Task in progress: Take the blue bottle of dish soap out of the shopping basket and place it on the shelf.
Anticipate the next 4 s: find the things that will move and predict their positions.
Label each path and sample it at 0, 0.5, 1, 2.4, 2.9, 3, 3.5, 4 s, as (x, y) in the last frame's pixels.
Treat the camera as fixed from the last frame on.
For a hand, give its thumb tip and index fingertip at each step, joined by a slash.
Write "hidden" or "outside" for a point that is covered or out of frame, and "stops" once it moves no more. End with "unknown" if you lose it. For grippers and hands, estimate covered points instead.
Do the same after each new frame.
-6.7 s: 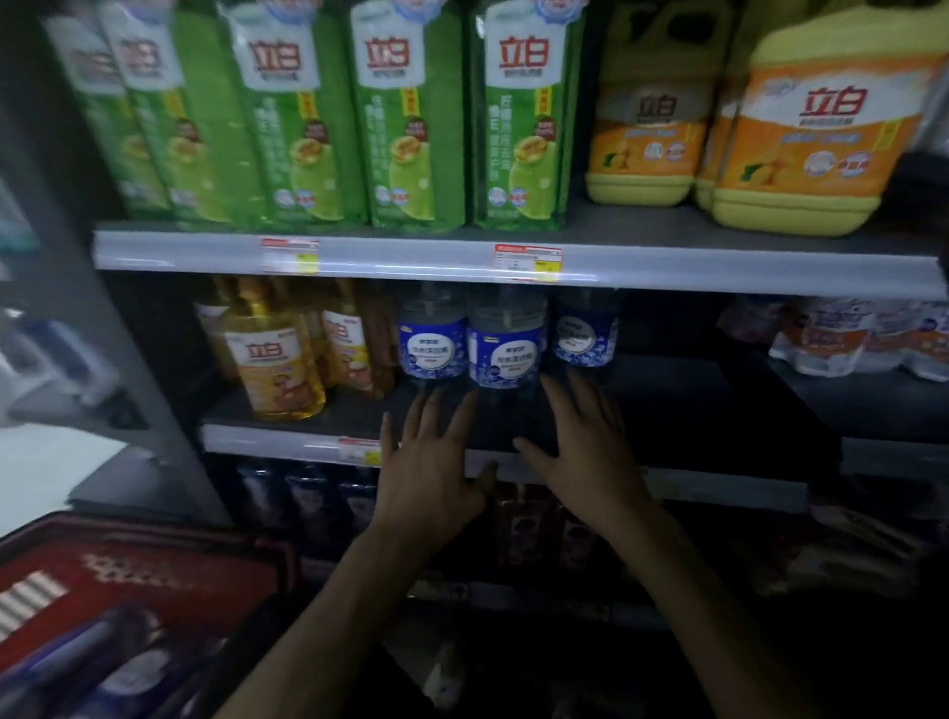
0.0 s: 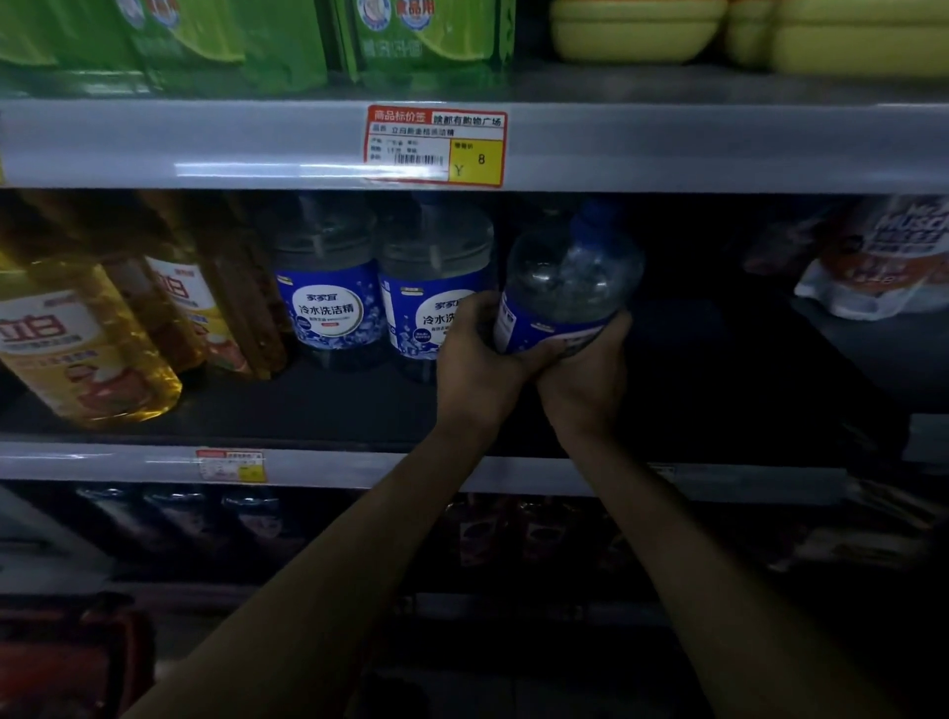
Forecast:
blue-label dish soap pump bottle: (564, 293) (545, 294) (541, 296) (544, 300) (544, 300) hidden hidden hidden
left hand: (555, 350)/(505, 308) (537, 353)/(504, 313) (515, 408)/(498, 352) outside/(1, 477) outside outside outside outside

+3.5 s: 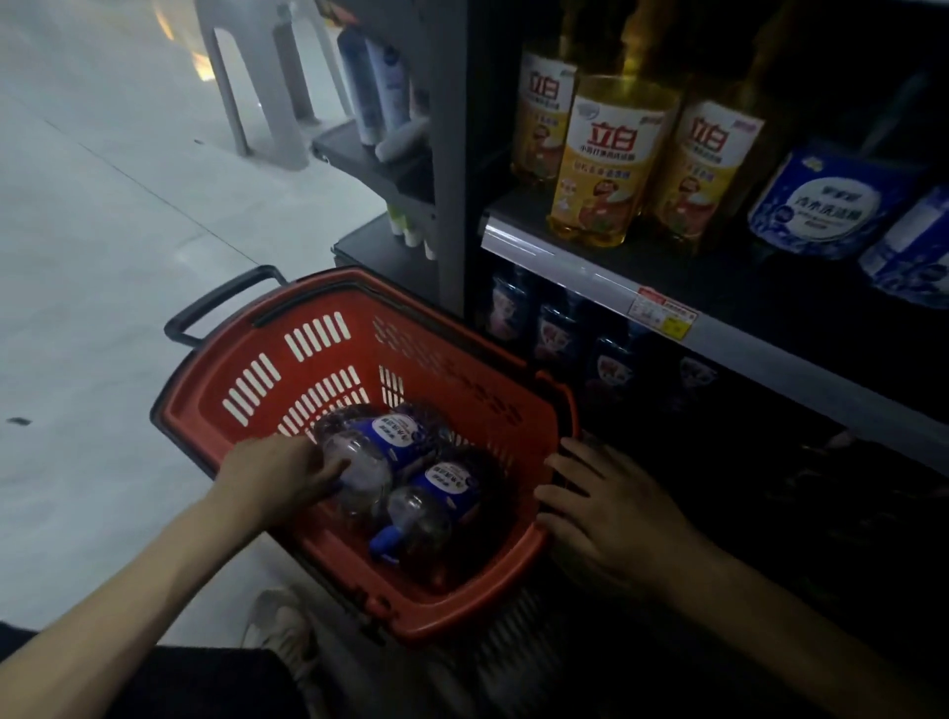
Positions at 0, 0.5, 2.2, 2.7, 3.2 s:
blue-label dish soap pump bottle: (380, 449) (411, 467) hidden (461, 427) (516, 426)
left hand: (349, 453)/(300, 477) (395, 475)/(348, 508) unknown
right hand: (542, 511)/(546, 505) (566, 525)/(574, 515) (540, 565)/(536, 546) (496, 524)/(518, 419) (505, 488)/(522, 424)

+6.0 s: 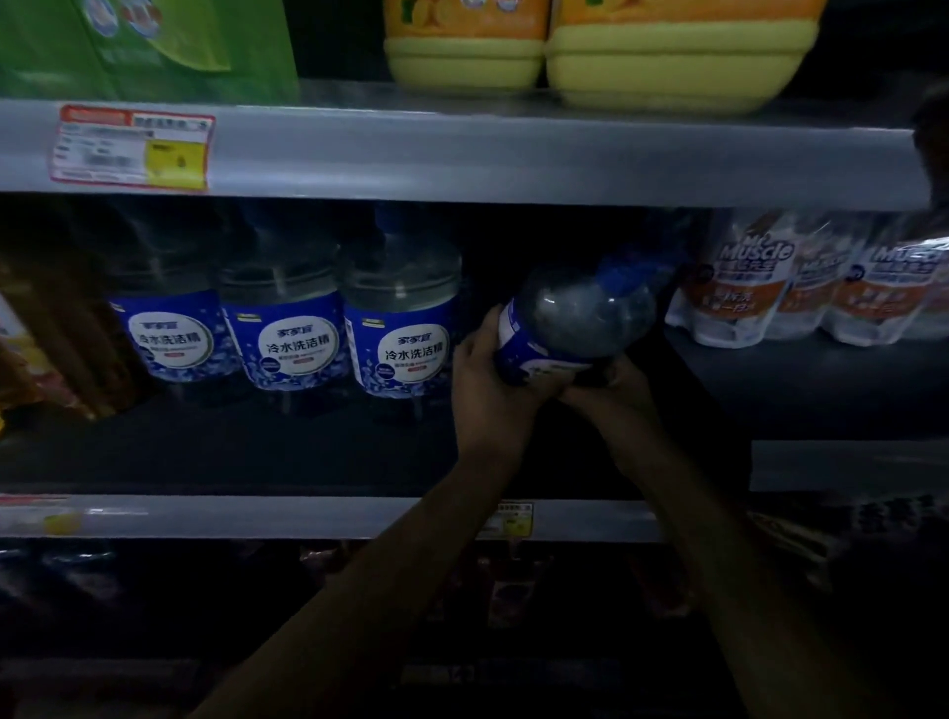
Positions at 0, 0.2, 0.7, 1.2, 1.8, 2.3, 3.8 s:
blue-label dish soap pump bottle: (571, 322) (552, 307) (526, 295) (524, 307) stops
left hand: (577, 374)/(511, 305) (571, 349)/(510, 314) (536, 350)/(494, 319) (524, 401)/(500, 368) (285, 594)/(274, 427) outside outside
right hand: (551, 393)/(559, 362) (544, 366)/(554, 340) (533, 360)/(552, 320) (535, 402)/(558, 371) (291, 541)/(351, 414) outside outside

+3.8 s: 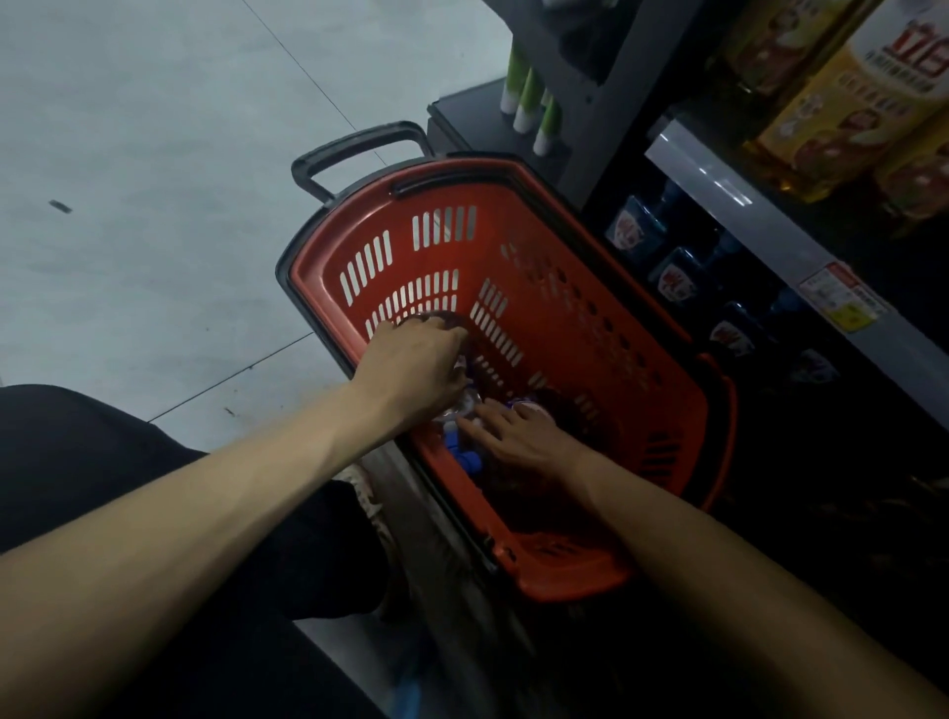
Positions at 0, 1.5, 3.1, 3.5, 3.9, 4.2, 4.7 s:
blue-label dish soap pump bottle: (512, 430) (642, 298) (910, 410) outside outside outside outside
left hand: (469, 357)/(466, 329) (673, 366)/(650, 303) outside outside outside outside outside
right hand: (494, 477)/(464, 412) (724, 283)/(728, 226) outside unknown

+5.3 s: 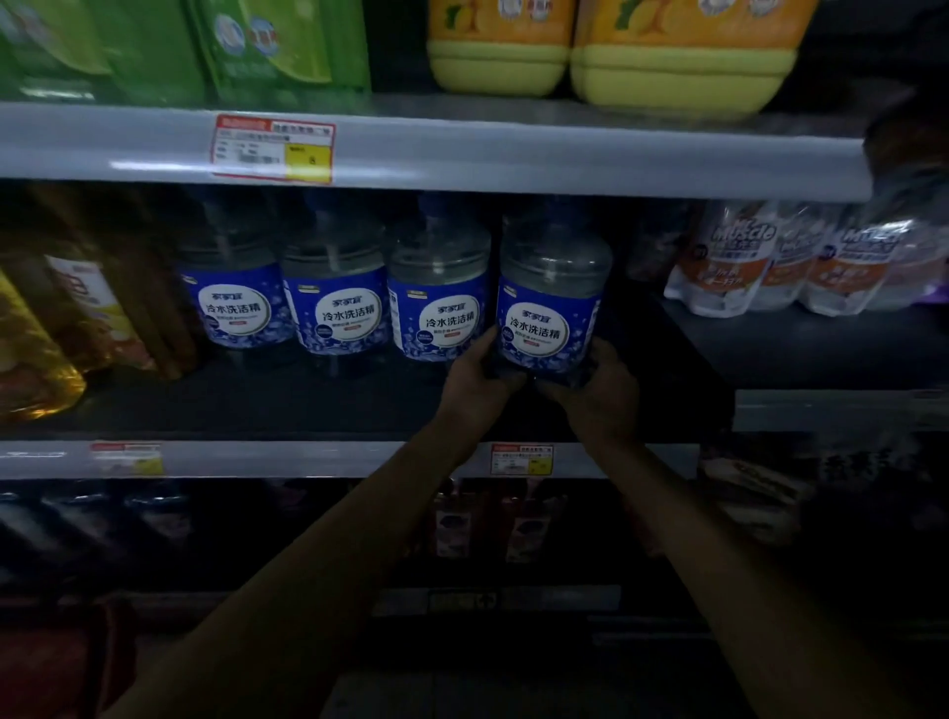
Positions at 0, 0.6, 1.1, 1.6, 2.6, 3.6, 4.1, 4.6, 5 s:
left hand: (520, 379)/(510, 325) (452, 421)/(456, 373) (193, 550)/(194, 470) outside outside outside outside outside outside
right hand: (536, 384)/(577, 342) (475, 438)/(496, 388) (243, 514)/(280, 405) (63, 710)/(53, 590) outside outside outside outside outside

